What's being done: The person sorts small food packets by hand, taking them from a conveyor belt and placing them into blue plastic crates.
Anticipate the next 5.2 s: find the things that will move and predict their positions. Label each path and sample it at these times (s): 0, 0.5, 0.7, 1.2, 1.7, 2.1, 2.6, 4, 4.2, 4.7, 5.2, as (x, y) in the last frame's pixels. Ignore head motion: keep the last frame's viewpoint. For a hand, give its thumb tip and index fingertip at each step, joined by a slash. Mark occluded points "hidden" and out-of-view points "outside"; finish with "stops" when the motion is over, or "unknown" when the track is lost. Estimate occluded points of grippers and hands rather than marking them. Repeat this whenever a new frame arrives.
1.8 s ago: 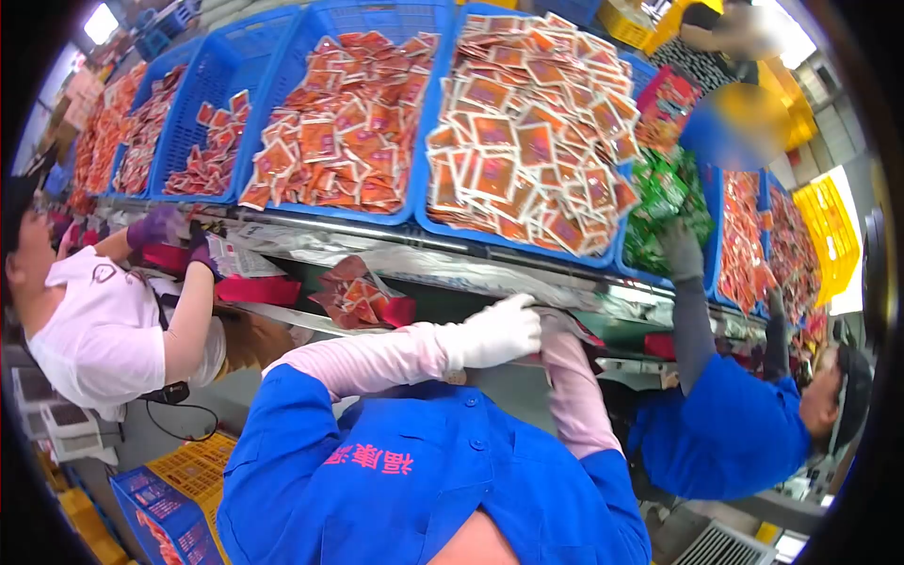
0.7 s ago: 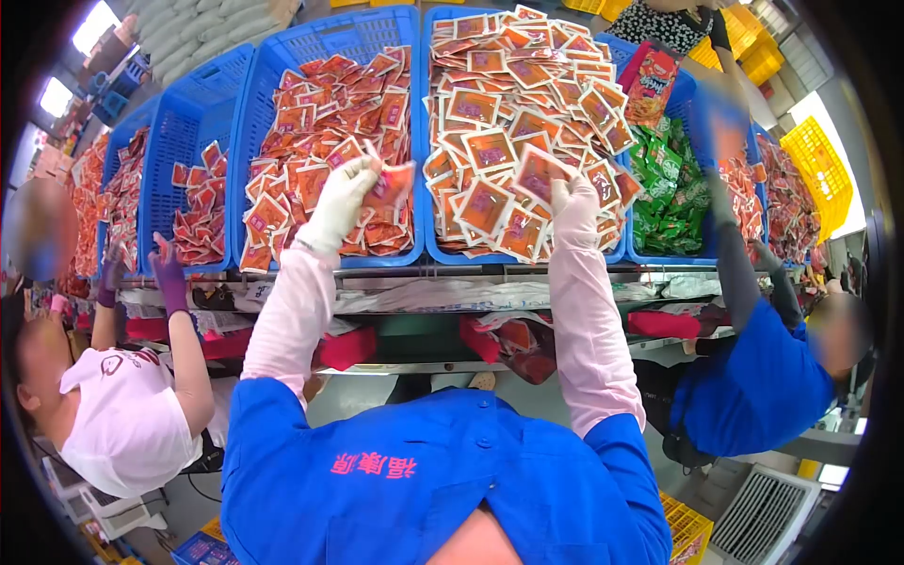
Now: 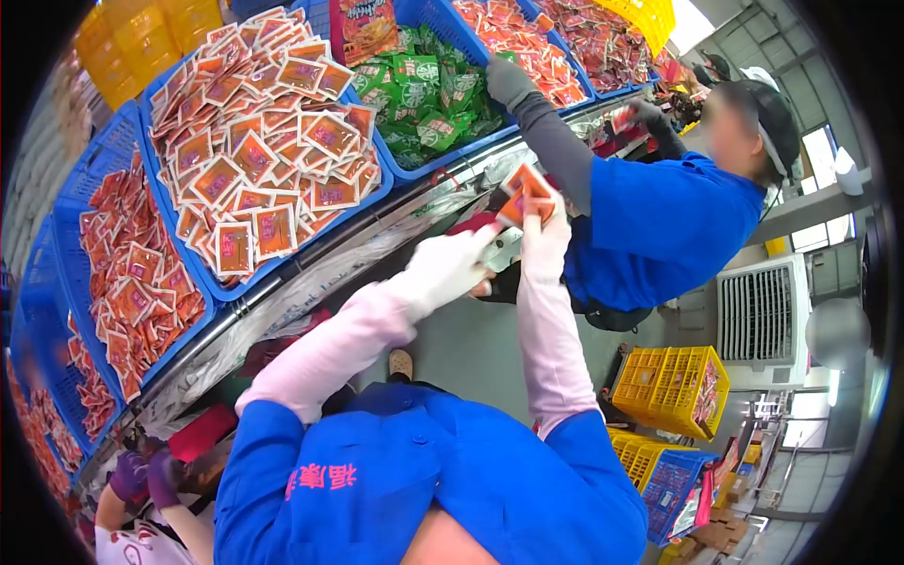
red-orange snack packet: hidden hidden hidden (271, 301) (547, 205) hidden hidden hidden hidden hidden hidden
white-edged orange packet: (274, 230) (274, 230) (274, 230) (281, 231) (558, 198) hidden hidden hidden hidden hidden hidden
left hand: (476, 271)/(491, 228) (407, 322)/(402, 315) (349, 333)/(346, 322) (247, 271)/(251, 271) (499, 242)/(506, 217) (447, 299)/(442, 299) (175, 284)/(165, 273) (471, 246)/(472, 241) (441, 291)/(437, 293) (186, 286)/(175, 277) (164, 278)/(163, 274)
right hand: (523, 201)/(529, 182) (383, 280)/(386, 267) (366, 290)/(371, 278) (277, 239)/(282, 230) (547, 217)/(549, 198) (417, 258)/(417, 252) (247, 257)/(237, 232) (482, 221)/(483, 216) (426, 267)/(431, 263) (255, 245)/(261, 224) (233, 263)/(235, 237)

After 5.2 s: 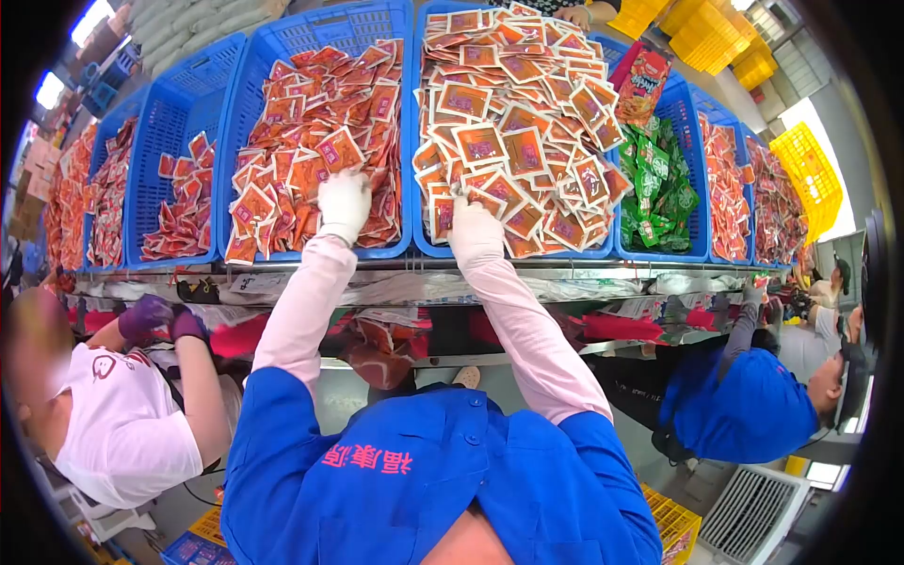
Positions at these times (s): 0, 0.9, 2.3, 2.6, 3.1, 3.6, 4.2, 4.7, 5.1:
red-orange snack packet: hidden hidden (603, 257) (639, 330) hidden hidden hidden hidden hidden
white-edged orange packet: hidden hidden (642, 267) (644, 321) hidden hidden hidden hidden hidden
white-edged orange packet: hidden hidden hidden hidden hidden (481, 199) (683, 326) hidden hidden
left hand: (364, 184)/(363, 180) (598, 363)/(594, 361) (589, 269)/(595, 262) (619, 348)/(624, 335) (477, 272)/(478, 263) (327, 182)/(329, 175) (639, 354)/(661, 334) (551, 370)/(548, 369) (340, 215)/(336, 209)
right hand: (451, 224)/(468, 204) (598, 325)/(596, 317) (653, 268)/(647, 257) (645, 328)/(646, 324) (565, 315)/(562, 310) (486, 201)/(494, 185) (678, 327)/(682, 315) (553, 321)/(547, 319) (526, 230)/(538, 220)

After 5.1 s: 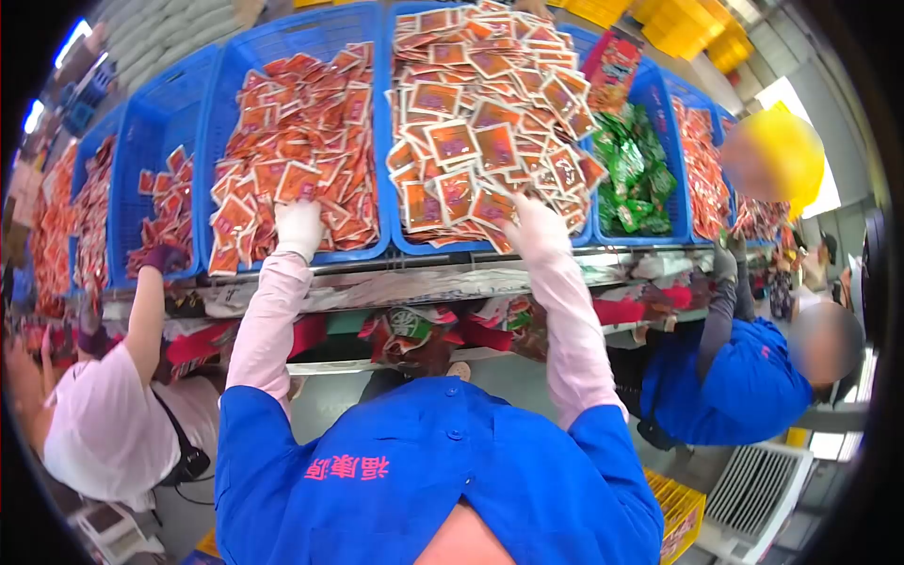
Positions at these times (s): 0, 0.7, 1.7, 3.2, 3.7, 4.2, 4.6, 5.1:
red-orange snack packet: (298, 184) (566, 247) hidden hidden hidden hidden hidden hidden
white-edged orange packet: (493, 208) (561, 224) hidden hidden hidden hidden hidden hidden
red-orange snack packet: hidden hidden hidden hidden (340, 189) (646, 295) hidden hidden
white-edged orange packet: hidden hidden (456, 197) (456, 197) (467, 182) (655, 310) hidden hidden
left hand: (319, 220)/(315, 214) (535, 256)/(540, 243) (325, 200)/(314, 184) (357, 219)/(348, 209) (327, 184)/(329, 187) (619, 336)/(629, 317) (572, 363)/(568, 362) (370, 227)/(368, 217)
right hand: (502, 222)/(513, 212) (568, 241)/(555, 233) (492, 269)/(503, 258) (504, 269)/(510, 265) (471, 185)/(470, 182) (644, 312)/(651, 298) (574, 326)/(573, 325) (480, 242)/(477, 229)

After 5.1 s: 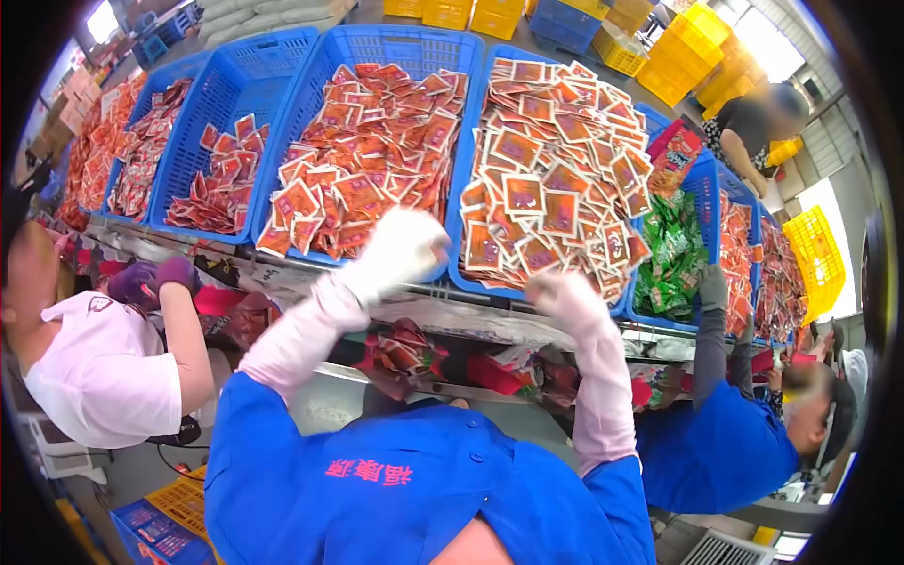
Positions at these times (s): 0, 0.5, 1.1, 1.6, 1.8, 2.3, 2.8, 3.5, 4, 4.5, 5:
white-edged orange packet: hidden (513, 219) (540, 289) hidden hidden hidden hidden hidden hidden hidden hidden
white-edged orange packet: hidden hidden hidden hidden hidden (514, 220) (598, 340) hidden hidden hidden hidden
white-edged orange packet: hidden hidden hidden hidden hidden hidden hidden hidden (550, 225) (620, 358) (606, 399)
left hand: (441, 254)/(441, 244) (417, 177)/(413, 168) (526, 320)/(542, 289) (554, 411)/(552, 409) (519, 411)/(519, 409) (401, 231)/(398, 224) (574, 373)/(593, 352) (535, 403)/(533, 397) (375, 236)/(370, 229) (584, 370)/(605, 361) (596, 405)/(588, 402)
right hand: (533, 294)/(531, 281) (511, 231)/(516, 213) (531, 303)/(532, 278) (564, 381)/(563, 374) (529, 369)/(529, 362) (514, 226)/(522, 220) (589, 354)/(595, 327) (537, 388)/(536, 385) (538, 237)/(556, 234) (617, 364)/(609, 347) (610, 400)/(608, 395)

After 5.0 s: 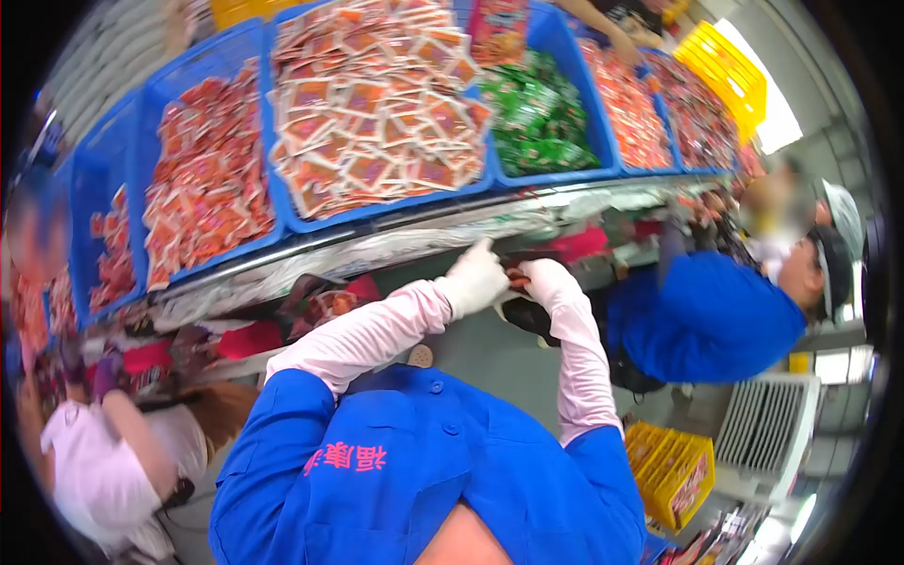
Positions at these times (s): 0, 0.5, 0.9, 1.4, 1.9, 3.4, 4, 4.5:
white-edged orange packet: hidden hidden (367, 162) (432, 216) hidden hidden hidden hidden
red-orange snack packet: hidden hidden hidden hidden hidden (330, 194) (597, 250) hidden
left hand: (499, 288)/(489, 288) (339, 299)/(337, 296) (234, 224)/(230, 222) (424, 245)/(428, 220) (481, 326)/(480, 323) (314, 190)/(321, 186) (558, 259)/(561, 254) (418, 323)/(413, 323)
right hand: (521, 278)/(518, 273) (402, 286)/(407, 277) (362, 178)/(373, 165) (434, 210)/(423, 205) (479, 282)/(482, 279) (389, 178)/(391, 175) (594, 253)/(602, 239) (424, 269)/(424, 264)

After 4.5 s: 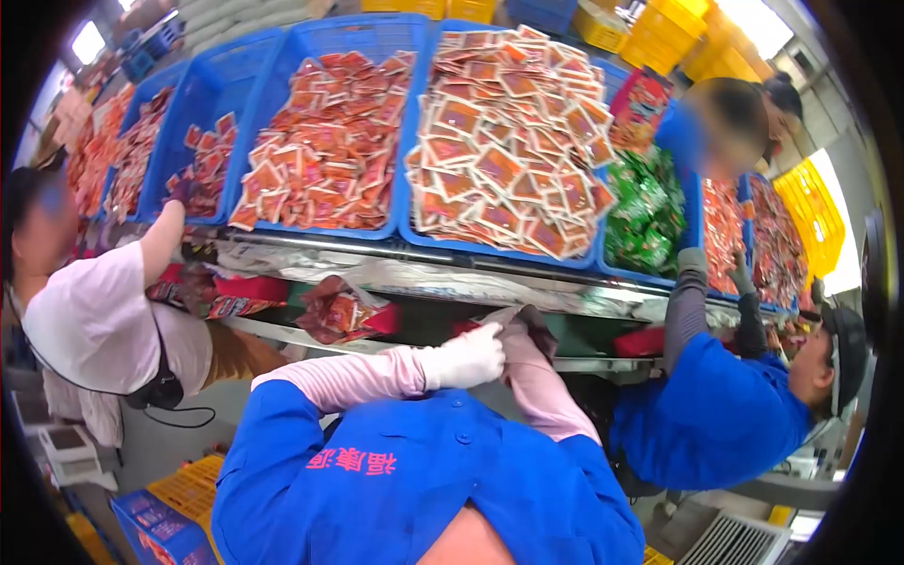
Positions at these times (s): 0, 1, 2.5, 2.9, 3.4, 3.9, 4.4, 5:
red-orange snack packet: hidden hidden hidden (344, 165) (535, 281) (618, 340) hidden hidden
left hand: (492, 369)/(487, 367) (422, 183)/(434, 174) (326, 221)/(314, 214) (335, 164)/(334, 165) (529, 280)/(535, 281) (594, 358)/(589, 355) (451, 323)/(450, 319) (337, 159)/(330, 156)
right hand: (507, 320)/(508, 315) (482, 199)/(479, 183) (546, 202)/(557, 196) (482, 198)/(484, 196) (531, 292)/(536, 269) (618, 347)/(620, 339) (479, 326)/(483, 323) (510, 219)/(524, 218)

